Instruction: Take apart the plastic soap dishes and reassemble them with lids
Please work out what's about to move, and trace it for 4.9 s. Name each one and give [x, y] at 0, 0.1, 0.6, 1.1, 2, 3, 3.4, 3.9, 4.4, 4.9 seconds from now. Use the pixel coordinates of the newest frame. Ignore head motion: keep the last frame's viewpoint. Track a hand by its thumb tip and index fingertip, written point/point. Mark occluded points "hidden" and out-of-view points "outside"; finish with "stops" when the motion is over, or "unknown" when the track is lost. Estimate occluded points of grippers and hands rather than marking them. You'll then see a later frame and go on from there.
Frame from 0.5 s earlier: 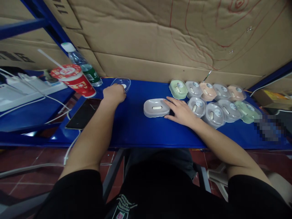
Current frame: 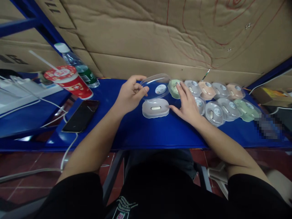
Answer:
clear plastic lid with round sticker: [156, 86] [159, 94] [156, 105] [156, 106] [172, 108] [172, 107] [169, 109] [169, 110] [120, 80] [117, 86]
grey plastic soap dish: [156, 108] [156, 108] [156, 108] [156, 109] [172, 110] [172, 109] [169, 110] [169, 112] [169, 112] [168, 110]
left hand: [148, 88]/[146, 81] [152, 91]/[153, 86] [148, 97]/[145, 100] [149, 99]/[145, 104] [157, 109]/[154, 106] [157, 112]/[154, 105] [156, 112]/[154, 105] [159, 102]/[162, 99] [115, 80]/[112, 76] [129, 87]/[123, 84]
right hand: [169, 106]/[175, 83] [169, 106]/[175, 83] [164, 113]/[165, 95] [165, 113]/[165, 98] [167, 115]/[165, 111] [167, 122]/[164, 102] [166, 120]/[161, 103] [180, 128]/[168, 101] [165, 126]/[160, 103] [164, 125]/[159, 110]

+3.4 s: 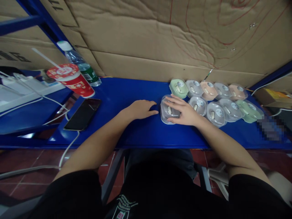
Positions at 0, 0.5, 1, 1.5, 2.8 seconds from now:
clear plastic lid with round sticker: [171, 108] [171, 110] [121, 79] [119, 85] [113, 84]
grey plastic soap dish: [171, 110] [171, 112] [171, 112] [169, 110] [163, 103]
left hand: [158, 112]/[155, 105] [161, 102]/[164, 98] [117, 79]/[114, 74] [131, 86]/[125, 83] [157, 112]/[158, 92]
right hand: [167, 120]/[162, 102] [182, 128]/[170, 101] [166, 125]/[161, 103] [165, 125]/[160, 110] [165, 115]/[160, 110]

